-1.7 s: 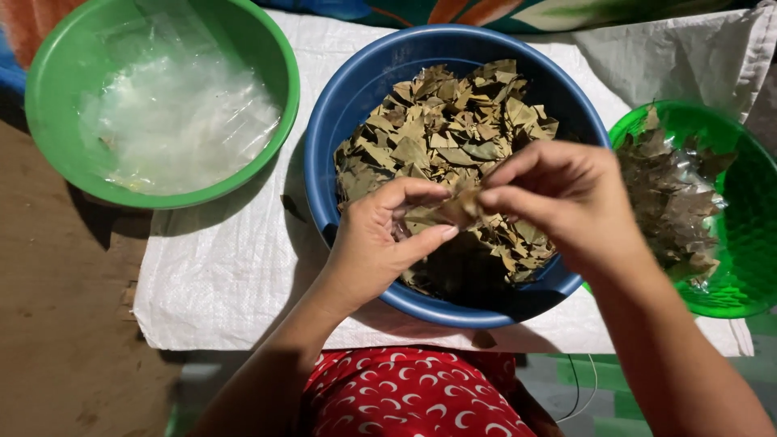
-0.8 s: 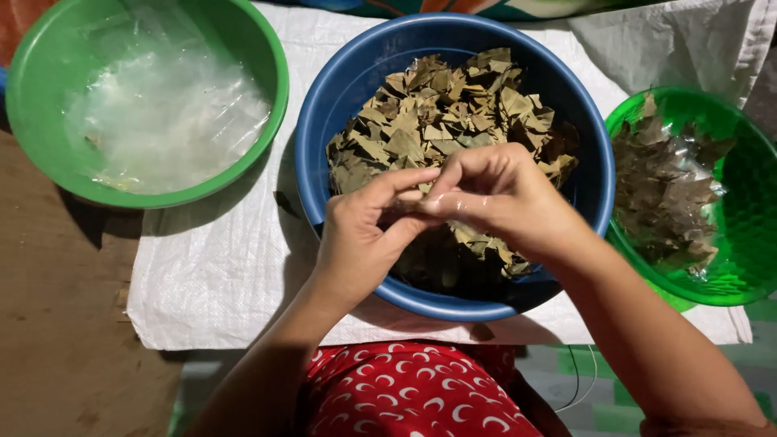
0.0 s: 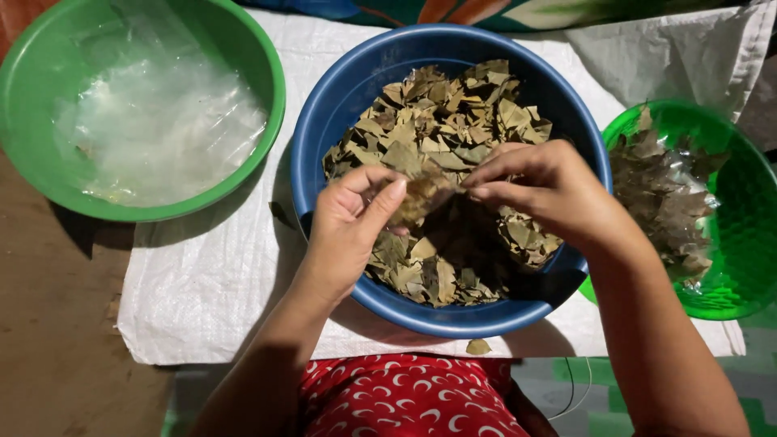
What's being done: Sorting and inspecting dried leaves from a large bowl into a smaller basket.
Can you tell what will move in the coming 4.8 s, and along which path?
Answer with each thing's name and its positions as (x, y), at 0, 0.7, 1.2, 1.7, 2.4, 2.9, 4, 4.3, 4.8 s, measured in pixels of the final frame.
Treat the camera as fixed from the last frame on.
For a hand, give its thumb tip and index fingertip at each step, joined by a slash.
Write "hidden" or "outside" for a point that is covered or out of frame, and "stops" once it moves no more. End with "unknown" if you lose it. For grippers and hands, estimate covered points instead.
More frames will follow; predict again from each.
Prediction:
small clear plastic bag of dried leaves: (420, 198) (437, 202) (425, 209) (430, 225) (422, 207) (442, 217) (425, 227) (420, 233) (442, 225)
left hand: (403, 192)/(410, 186) (420, 201)/(429, 190) (428, 211)/(434, 193) (434, 219)/(429, 209) (420, 195)/(423, 192) (440, 225)/(439, 201) (451, 239)/(444, 198) (456, 250)/(409, 157) (447, 241)/(449, 189)
right hand: (474, 196)/(463, 191) (492, 172)/(507, 161) (438, 209)/(448, 197) (438, 214)/(434, 204) (468, 227)/(433, 214) (488, 217)/(497, 208) (449, 220)/(451, 212) (443, 238)/(417, 192) (464, 219)/(469, 224)

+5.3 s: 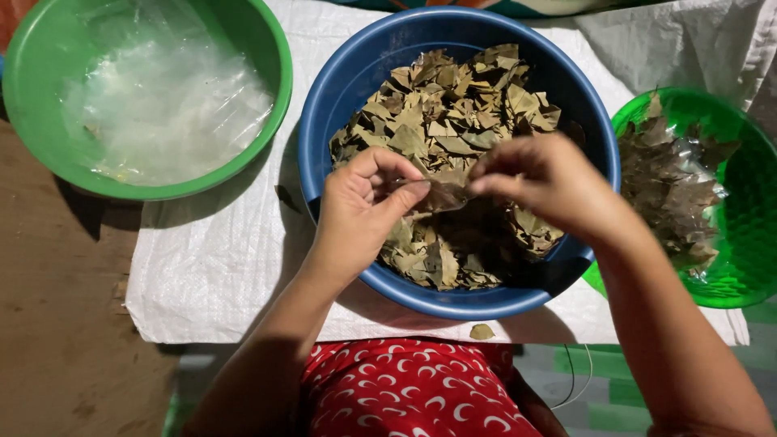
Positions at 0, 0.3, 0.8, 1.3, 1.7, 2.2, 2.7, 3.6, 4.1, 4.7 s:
small clear plastic bag of dried leaves: (432, 194) (426, 173) (446, 189) (441, 192) (437, 194) (440, 198) (433, 202) (437, 184) (442, 201) (439, 202)
olive-green dried leaf piece: hidden hidden (496, 173) (470, 169) (469, 182) (455, 191) hidden hidden hidden hidden
small yellow-brown dried leaf piece: hidden hidden hidden hidden hidden hidden hidden (510, 178) (481, 183) (474, 171)
left hand: (427, 190)/(419, 181) (420, 172)/(411, 151) (439, 199)/(434, 170) (441, 198)/(432, 169) (437, 199)/(436, 172) (446, 210)/(449, 175) (450, 213)/(454, 153) (430, 191)/(432, 165) (447, 217)/(451, 183) (435, 201)/(445, 190)
right hand: (473, 191)/(469, 186) (463, 221)/(452, 195) (502, 173)/(504, 162) (484, 171)/(499, 164) (486, 191)/(497, 182) (461, 197)/(471, 171) (439, 199)/(451, 198) (527, 202)/(516, 189) (490, 190)/(484, 180) (481, 165)/(488, 164)

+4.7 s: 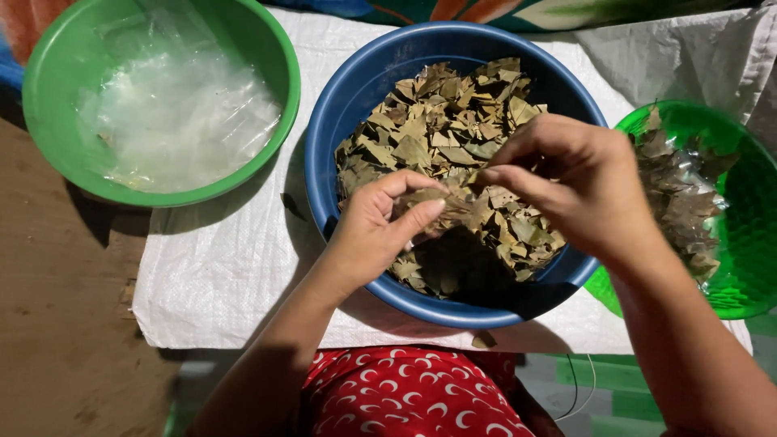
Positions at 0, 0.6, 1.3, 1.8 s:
small yellow-brown dried leaf piece: (476, 180) (480, 184) (461, 212) hidden
left hand: (437, 209)/(447, 198) (431, 193)/(444, 190) (440, 211)/(441, 193) (460, 240)/(463, 199)
right hand: (483, 174)/(490, 174) (493, 178)/(493, 175) (461, 209)/(464, 211) (446, 214)/(480, 215)

